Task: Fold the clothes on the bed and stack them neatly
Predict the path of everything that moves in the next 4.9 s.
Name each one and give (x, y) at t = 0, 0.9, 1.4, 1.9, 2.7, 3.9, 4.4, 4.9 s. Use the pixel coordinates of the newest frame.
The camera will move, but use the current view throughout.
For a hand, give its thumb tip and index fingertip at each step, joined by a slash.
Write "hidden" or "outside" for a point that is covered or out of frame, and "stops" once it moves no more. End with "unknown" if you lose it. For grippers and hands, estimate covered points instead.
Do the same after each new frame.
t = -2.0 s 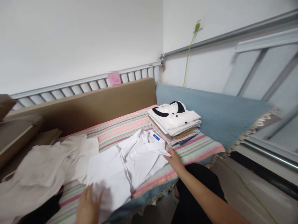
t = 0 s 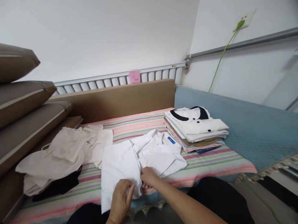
right hand: (142, 180)/(142, 184) (155, 131)/(154, 131) (152, 130)/(153, 129) (154, 130)/(156, 130) (149, 128)/(148, 129) (152, 128)/(153, 127) (185, 150)/(184, 150) (172, 143)/(173, 144)

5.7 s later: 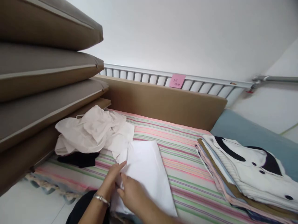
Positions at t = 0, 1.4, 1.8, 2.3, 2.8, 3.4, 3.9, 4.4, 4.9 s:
white shirt with blue neck label: (147, 175) (155, 166) (173, 187) (176, 190) (171, 187) (174, 189) (174, 189) (172, 189) (176, 191)
left hand: (126, 162)/(125, 166) (132, 162)/(130, 155) (149, 160)/(143, 154) (150, 165)/(146, 170) (146, 165)/(145, 165) (156, 186)/(151, 190) (155, 192)/(147, 200) (156, 194)/(148, 197) (156, 204)/(147, 202)
right hand: (119, 193)/(119, 178) (176, 161)/(175, 159) outside/(230, 221) (203, 174)/(200, 176) (189, 161)/(187, 162) (199, 194)/(196, 183) (199, 194)/(196, 183) (201, 195)/(197, 182) (219, 199)/(212, 189)

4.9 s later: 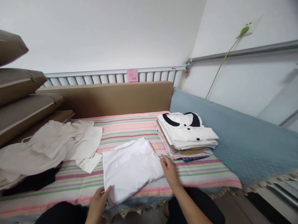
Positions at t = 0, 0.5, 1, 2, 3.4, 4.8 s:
white shirt with blue neck label: (131, 169) (131, 170) (132, 171) (136, 157) (180, 110) (193, 128)
left hand: (111, 187)/(109, 190) (111, 203)/(112, 209) (105, 200)/(104, 197) unknown
right hand: (161, 161)/(160, 156) (165, 169)/(166, 172) (166, 166)/(166, 166) (145, 146)/(146, 143) (219, 121)/(213, 117) (213, 133)/(213, 135)

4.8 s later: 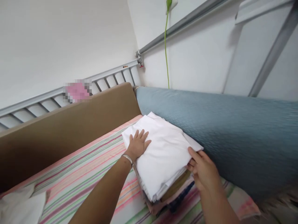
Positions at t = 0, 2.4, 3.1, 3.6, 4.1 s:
white shirt with blue neck label: (161, 151) (137, 183) stops
right hand: (190, 147)/(191, 145) outside unknown

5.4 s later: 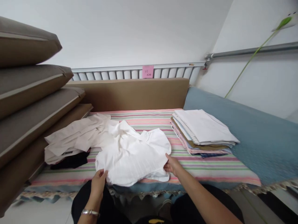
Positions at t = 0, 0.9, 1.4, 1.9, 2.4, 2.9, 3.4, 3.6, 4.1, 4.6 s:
white blouse with front ties: (134, 156) (133, 150) (133, 151) (131, 156) (132, 154) (136, 158) (135, 158) (135, 158) (154, 175) (144, 147)
left hand: (107, 168)/(106, 168) (129, 175)/(130, 164) (131, 169)/(130, 173) (131, 179)/(132, 172) (136, 178)/(142, 174) (129, 192)/(134, 175) (119, 182)/(128, 173) (119, 178)/(126, 169) (71, 190)/(75, 178) unknown

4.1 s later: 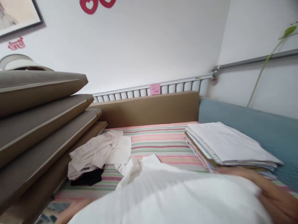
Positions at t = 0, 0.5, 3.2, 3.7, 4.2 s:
white blouse with front ties: (168, 198) (154, 165) (153, 173) (156, 175) (162, 188)

